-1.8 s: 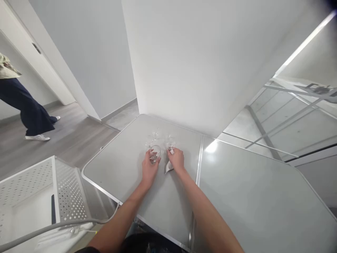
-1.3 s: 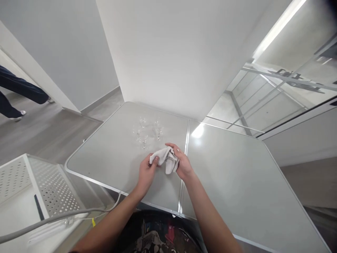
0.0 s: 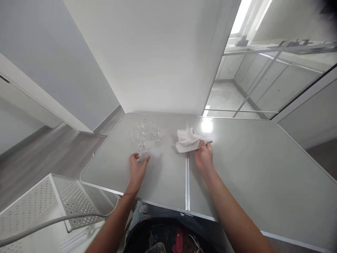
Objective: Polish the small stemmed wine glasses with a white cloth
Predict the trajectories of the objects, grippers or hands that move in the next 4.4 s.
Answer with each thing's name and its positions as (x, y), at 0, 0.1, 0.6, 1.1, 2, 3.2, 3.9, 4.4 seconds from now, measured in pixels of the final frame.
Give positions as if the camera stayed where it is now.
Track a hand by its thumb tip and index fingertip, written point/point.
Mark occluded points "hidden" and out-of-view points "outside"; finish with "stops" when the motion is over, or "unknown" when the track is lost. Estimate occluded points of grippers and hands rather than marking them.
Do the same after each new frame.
white cloth: (189, 141) (193, 142) (195, 137) (182, 154) (191, 148) (192, 144) (191, 146) (183, 145)
small stemmed wine glass: (142, 149) (142, 149) (167, 153) (178, 154) (182, 151) (183, 148) (184, 147) (178, 150)
left hand: (147, 156)/(139, 154) (148, 154)/(138, 152) (167, 157)/(163, 150) (177, 159)/(176, 152) (181, 156)/(180, 149) (182, 154)/(180, 145) (182, 152)/(179, 144) (180, 149)/(179, 153)
right hand: (201, 139)/(201, 139) (202, 140)/(202, 138) (198, 142)/(195, 139) (189, 151)/(185, 137) (191, 148)/(183, 141) (198, 143)/(189, 142) (196, 143)/(194, 135) (176, 157)/(174, 143)

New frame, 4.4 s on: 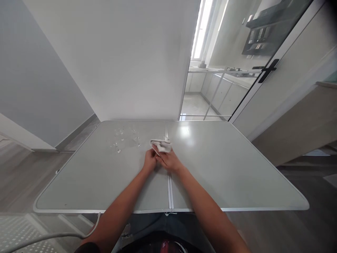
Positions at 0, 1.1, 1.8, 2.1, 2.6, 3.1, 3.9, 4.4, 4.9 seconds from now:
white cloth: (162, 146) (165, 139) (161, 151) (160, 155) (160, 161) (161, 159) (160, 151) (161, 153) (166, 169)
small stemmed wine glass: (158, 152) (163, 149) (156, 148) (157, 150) (155, 149) (154, 148) (146, 147) stops
left hand: (160, 151)/(160, 155) (162, 154)/(164, 155) (159, 150)/(160, 152) (158, 152)/(161, 152) (155, 147)/(155, 142) (154, 149)/(153, 143) (153, 149)/(143, 141) (151, 148)/(141, 142) (153, 148)/(144, 142)
right hand: (157, 158)/(153, 145) (164, 154)/(157, 146) (160, 149)/(158, 148) (159, 152)/(158, 146) (157, 155)/(156, 158) (158, 155)/(157, 156) (163, 149)/(161, 147) (166, 149)/(163, 149) (158, 156)/(158, 149)

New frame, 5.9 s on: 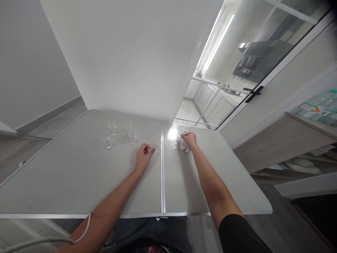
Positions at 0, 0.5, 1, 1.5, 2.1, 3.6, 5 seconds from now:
white cloth: (183, 145) (186, 148) (193, 163) (170, 150) (170, 156) (167, 154) (165, 153)
small stemmed wine glass: (131, 136) (131, 136) (131, 140) (155, 146) (164, 156) (162, 154) (161, 154)
left hand: (154, 149)/(150, 150) (138, 143)/(129, 143) (139, 143)/(129, 136) (153, 151)/(152, 140) (160, 161)/(161, 148) (160, 158)/(159, 150) (159, 159)/(158, 152)
right hand: (182, 136)/(182, 137) (181, 139)/(182, 139) (195, 162)/(194, 157) (177, 143)/(176, 144) (176, 153)/(170, 142) (171, 153)/(165, 146) (168, 153)/(163, 147)

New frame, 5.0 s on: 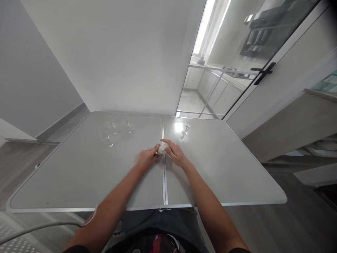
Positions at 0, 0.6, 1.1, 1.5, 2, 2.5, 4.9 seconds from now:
white cloth: (163, 148) (167, 152) (168, 150) (176, 145) (157, 142) (170, 157) (165, 160)
small stemmed wine glass: (161, 149) (162, 150) (163, 149) (155, 144) (159, 150) (167, 156) (160, 148)
left hand: (160, 154)/(159, 147) (160, 154)/(159, 146) (162, 153)/(160, 144) (159, 148)/(156, 151) (162, 149)/(161, 158) (164, 160)/(162, 163) (154, 147)/(156, 139)
right hand: (166, 148)/(161, 142) (166, 146)/(163, 142) (171, 146)/(167, 138) (186, 136)/(184, 130) (162, 152)/(156, 149) (174, 143)/(167, 155) (160, 152)/(161, 154)

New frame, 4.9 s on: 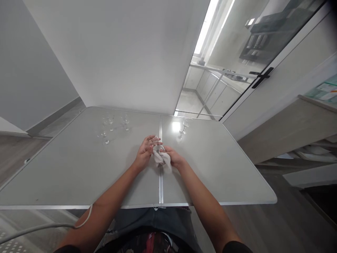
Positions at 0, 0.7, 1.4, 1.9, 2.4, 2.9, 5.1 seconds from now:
white cloth: (163, 159) (159, 151) (161, 150) (161, 148) (161, 150) (157, 143) (200, 146)
small stemmed wine glass: (157, 147) (149, 144) (147, 144) (146, 144) (143, 142) (143, 141) (199, 133)
left hand: (152, 145)/(154, 137) (155, 152)/(147, 138) (154, 150)/(144, 137) (153, 149)/(142, 136) (152, 147)/(141, 135) (151, 146)/(141, 135) (135, 141)/(137, 143)
right hand: (158, 150)/(158, 153) (160, 145)/(157, 142) (159, 144)/(158, 146) (160, 147)/(160, 145) (161, 147)/(159, 145) (157, 152)/(151, 150) (197, 138)/(201, 137)

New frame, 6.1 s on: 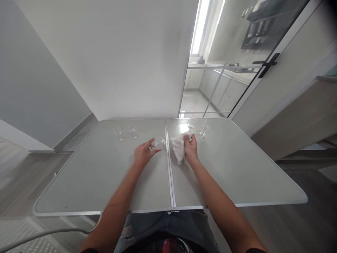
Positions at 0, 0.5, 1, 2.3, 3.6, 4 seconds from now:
white cloth: (179, 149) (168, 150) (169, 149) (173, 149) (169, 149) (172, 152)
small stemmed wine glass: (157, 145) (165, 152) (167, 152) (169, 151) (168, 154) (167, 149)
left hand: (157, 149)/(152, 140) (165, 158)/(163, 148) (167, 157)/(164, 147) (169, 158)/(165, 147) (169, 161)/(165, 155) (167, 153)/(163, 157)
right hand: (186, 135)/(185, 134) (171, 152)/(170, 137) (170, 151)/(168, 138) (177, 145)/(172, 139) (169, 148)/(164, 148) (177, 142)/(170, 137)

